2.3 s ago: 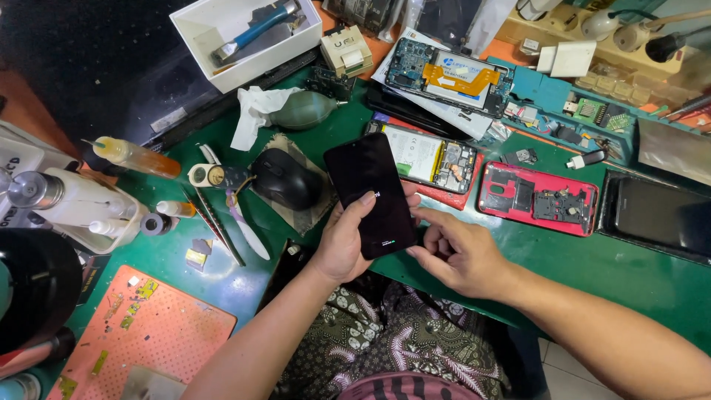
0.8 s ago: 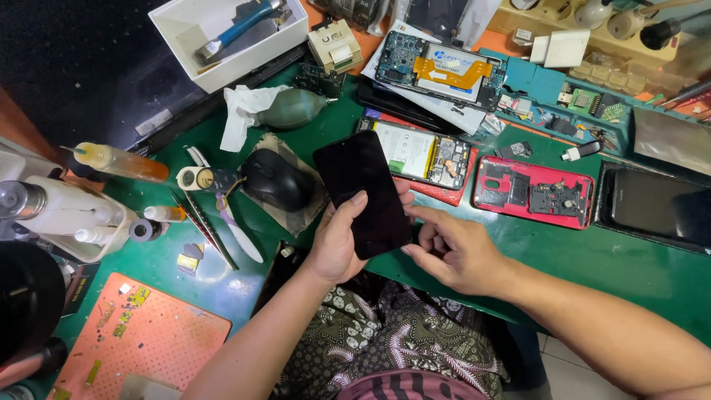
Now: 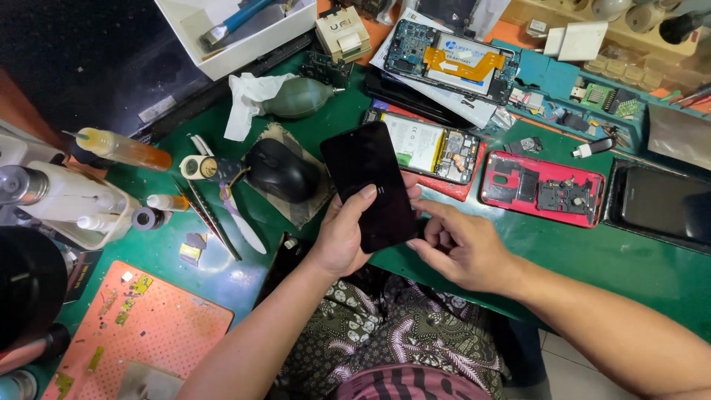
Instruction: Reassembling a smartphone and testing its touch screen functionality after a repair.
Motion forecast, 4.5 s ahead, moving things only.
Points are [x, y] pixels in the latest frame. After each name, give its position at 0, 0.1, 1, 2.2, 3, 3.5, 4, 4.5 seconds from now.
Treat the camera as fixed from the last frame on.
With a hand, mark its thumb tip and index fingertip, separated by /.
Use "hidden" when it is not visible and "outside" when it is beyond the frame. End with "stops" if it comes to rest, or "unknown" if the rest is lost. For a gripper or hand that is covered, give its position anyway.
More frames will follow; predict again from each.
left hand: [377, 187]/[399, 176] [378, 190]/[398, 176] [381, 192]/[400, 178] [380, 211]/[398, 177] [376, 201]/[398, 174] [375, 199]/[399, 174] [378, 201]/[397, 174] [383, 205]/[397, 175]

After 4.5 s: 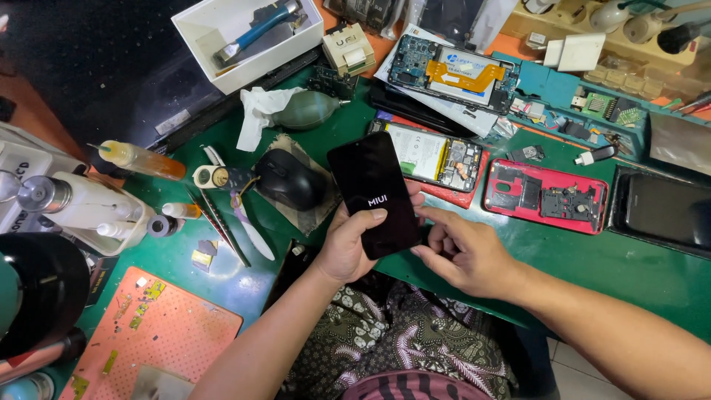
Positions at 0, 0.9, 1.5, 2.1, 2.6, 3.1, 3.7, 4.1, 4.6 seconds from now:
left hand: [387, 212]/[401, 183] [388, 206]/[402, 183] [386, 199]/[402, 183] [384, 199]/[402, 184] [383, 199]/[400, 182] [383, 197]/[395, 178] [389, 202]/[390, 173] [391, 202]/[397, 177] [392, 208]/[395, 178]

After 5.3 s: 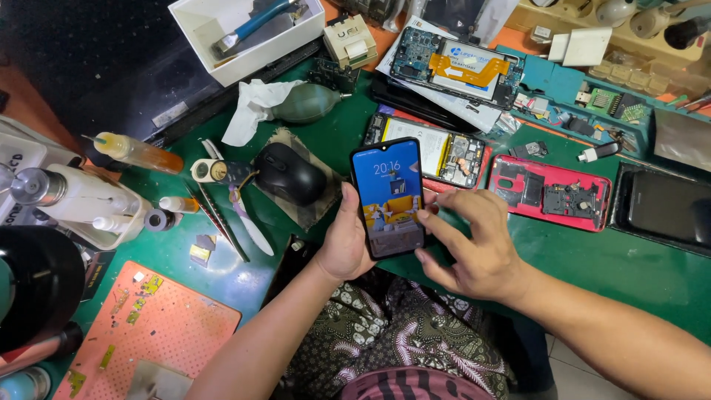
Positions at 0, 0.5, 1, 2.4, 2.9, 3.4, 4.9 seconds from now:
black smartphone with working screen: [388, 199] [395, 202] [399, 204] [400, 205] [398, 206] [372, 198] [397, 209]
left hand: [347, 186]/[413, 181] [356, 181]/[423, 184] [363, 187]/[421, 180] [362, 185]/[427, 185] [359, 184]/[429, 189] [309, 189]/[419, 185] [340, 193]/[440, 206]
right hand: [417, 250]/[419, 215] [409, 255]/[402, 221] [423, 237]/[439, 184] [422, 239]/[437, 185] [423, 241]/[438, 187] [429, 275]/[419, 259] [406, 279]/[404, 286]

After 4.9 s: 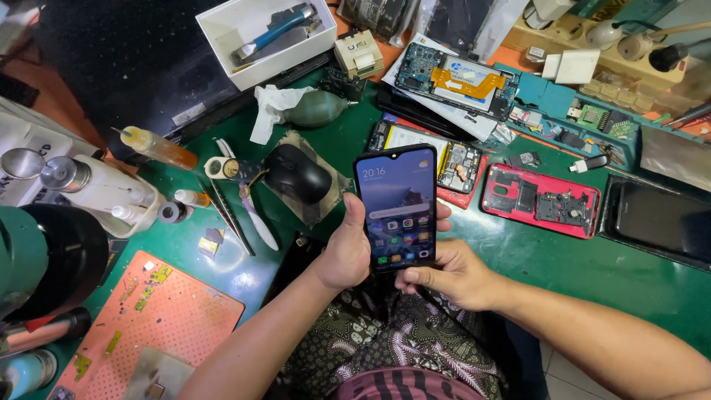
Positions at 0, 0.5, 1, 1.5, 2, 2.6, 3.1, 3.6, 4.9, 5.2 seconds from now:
black smartphone with working screen: [397, 208] [397, 207] [396, 207] [395, 208] [396, 206] [394, 203] [391, 202] [393, 203] [383, 214] [382, 216]
left hand: [345, 189]/[437, 206] [343, 190]/[436, 205] [337, 178]/[438, 196] [336, 181]/[435, 196] [343, 181]/[434, 195] [340, 181]/[432, 190] [337, 177]/[431, 187] [342, 179]/[432, 189] [319, 155]/[378, 133] [334, 164]/[393, 149]
right hand: [404, 274]/[401, 282] [404, 276]/[402, 282] [405, 276]/[403, 283] [405, 276]/[405, 282] [406, 268]/[402, 274] [408, 265]/[405, 253] [406, 263]/[406, 254] [407, 265]/[401, 265] [402, 275]/[401, 282] [402, 274]/[402, 282]

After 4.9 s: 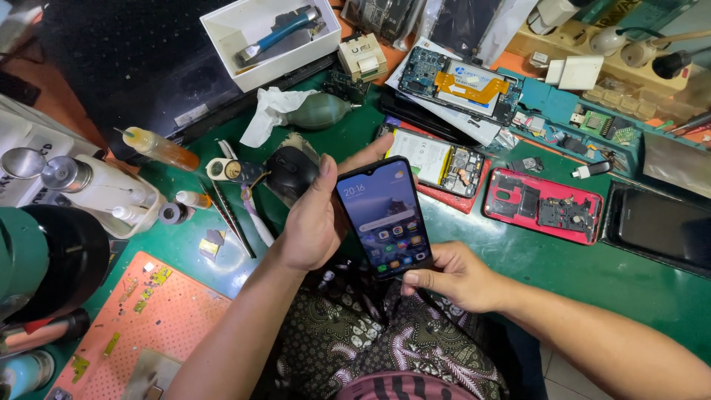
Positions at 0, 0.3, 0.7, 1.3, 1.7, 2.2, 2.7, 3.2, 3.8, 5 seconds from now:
left hand: [323, 158]/[382, 137] [338, 168]/[397, 153] [332, 160]/[398, 154] [331, 160]/[399, 153] [324, 163]/[396, 153] [338, 165]/[396, 152] [372, 199]/[393, 150] [357, 178]/[390, 149] [340, 163]/[396, 150] [343, 169]/[393, 149]

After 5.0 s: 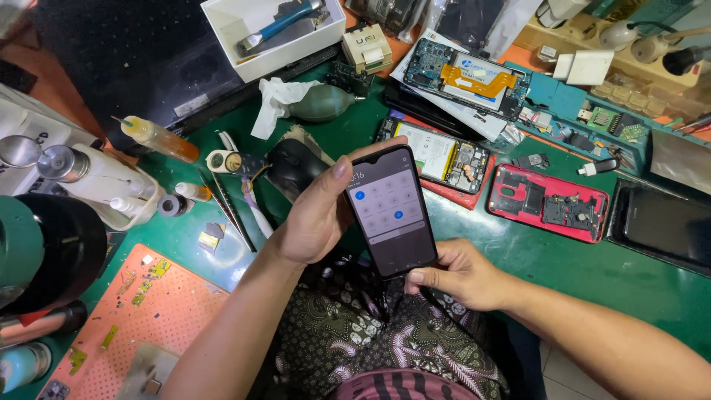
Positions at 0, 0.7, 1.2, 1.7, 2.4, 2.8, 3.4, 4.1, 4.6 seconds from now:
black smartphone with working screen: [390, 211] [390, 211] [392, 208] [392, 208] [392, 207] [385, 208] [384, 208] [402, 224] [382, 211]
left hand: [347, 162]/[399, 142] [363, 166]/[398, 145] [390, 218]/[400, 140] [380, 195]/[398, 140] [337, 165]/[402, 144] [319, 170]/[398, 143] [326, 169]/[402, 142] [354, 184]/[424, 163] [322, 173]/[402, 144]
right hand: [411, 276]/[409, 287] [411, 276]/[410, 288] [411, 273]/[410, 287] [411, 273]/[410, 287] [411, 275]/[410, 287] [407, 276]/[409, 290] [445, 238]/[457, 227] [434, 284]/[445, 233] [430, 282]/[439, 249]

